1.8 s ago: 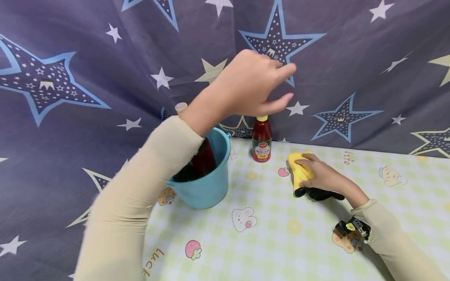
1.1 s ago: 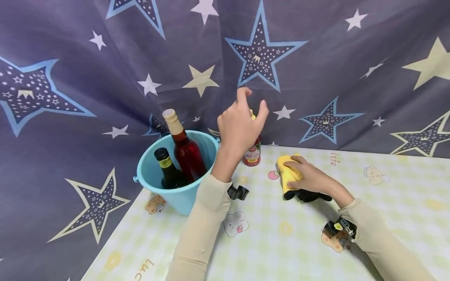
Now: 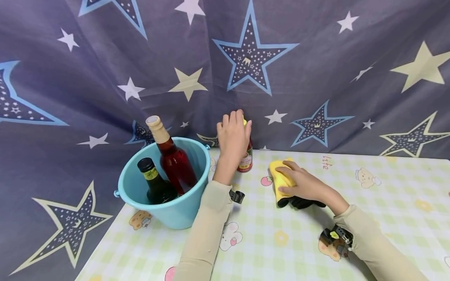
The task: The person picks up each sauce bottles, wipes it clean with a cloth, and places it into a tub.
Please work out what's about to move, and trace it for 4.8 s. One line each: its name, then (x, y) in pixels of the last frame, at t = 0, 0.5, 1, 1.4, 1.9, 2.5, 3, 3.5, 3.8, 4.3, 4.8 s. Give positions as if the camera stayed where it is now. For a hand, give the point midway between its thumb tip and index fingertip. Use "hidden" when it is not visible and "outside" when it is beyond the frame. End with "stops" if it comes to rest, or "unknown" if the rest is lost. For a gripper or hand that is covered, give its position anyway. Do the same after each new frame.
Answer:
small red sauce bottle with yellow cap: (247, 152) (247, 152) (247, 153) (258, 154) (263, 170) (265, 169) (265, 169) (266, 168) (266, 168) (266, 169) (263, 176)
yellow cloth with black backing: (284, 184) (284, 184) (285, 184) (286, 184) (285, 184) (286, 184) (286, 183) (289, 177) (294, 161) (302, 146) (288, 152)
left hand: (240, 117) (241, 118) (242, 119) (253, 122) (267, 141) (271, 144) (270, 139) stops
right hand: (271, 177) (271, 177) (271, 177) (271, 177) (271, 177) (271, 176) (271, 177) (275, 170) (281, 158) (291, 144) (278, 152)

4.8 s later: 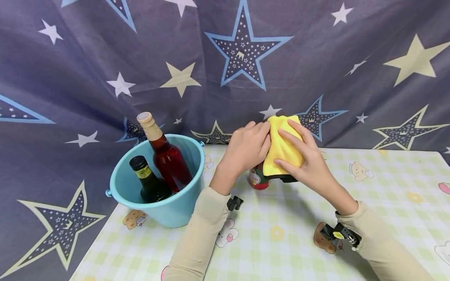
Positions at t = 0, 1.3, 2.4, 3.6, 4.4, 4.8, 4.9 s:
yellow cloth with black backing: (283, 148) (280, 156) (280, 165) (277, 179) (286, 165) (291, 148) (289, 149)
right hand: (273, 147) (268, 154) (269, 161) (266, 176) (274, 160) (279, 146) (278, 146)

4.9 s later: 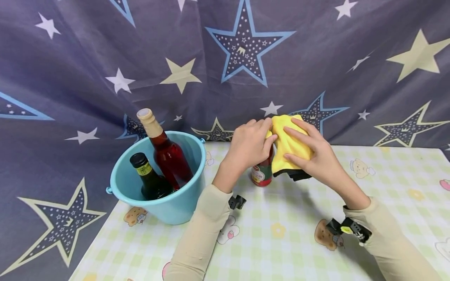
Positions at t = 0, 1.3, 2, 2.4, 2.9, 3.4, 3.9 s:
yellow cloth with black backing: (290, 146) (281, 150) (281, 153) stops
right hand: (279, 143) (269, 150) stops

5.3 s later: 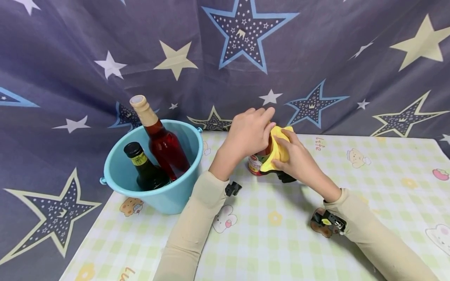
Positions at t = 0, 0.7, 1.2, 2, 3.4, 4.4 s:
yellow cloth with black backing: (278, 153) (275, 164) (274, 167) (287, 137) (281, 137) (281, 145)
right hand: (268, 149) (265, 158) (263, 161) (275, 134) (269, 139) (269, 143)

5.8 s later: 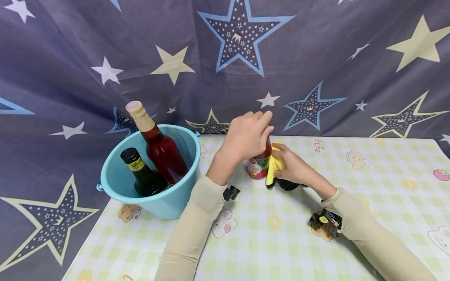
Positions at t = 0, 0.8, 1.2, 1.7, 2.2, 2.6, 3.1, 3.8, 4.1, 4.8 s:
yellow cloth with black backing: (276, 165) (278, 163) (280, 156) (284, 141) (282, 136) (277, 138) (277, 143) (277, 153) (276, 158) (273, 165)
right hand: (265, 161) (267, 158) (268, 153) (273, 139) (271, 135) (266, 138) (265, 143) (266, 150) (266, 154) (264, 160)

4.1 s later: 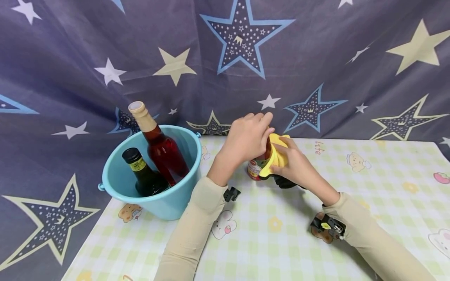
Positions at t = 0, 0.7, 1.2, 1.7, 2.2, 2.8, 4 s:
yellow cloth with black backing: (276, 159) (274, 167) (275, 169) (275, 170) (282, 160) (288, 133) (276, 142)
right hand: (266, 155) (264, 161) (263, 165) (264, 164) (270, 154) (278, 131) (265, 141)

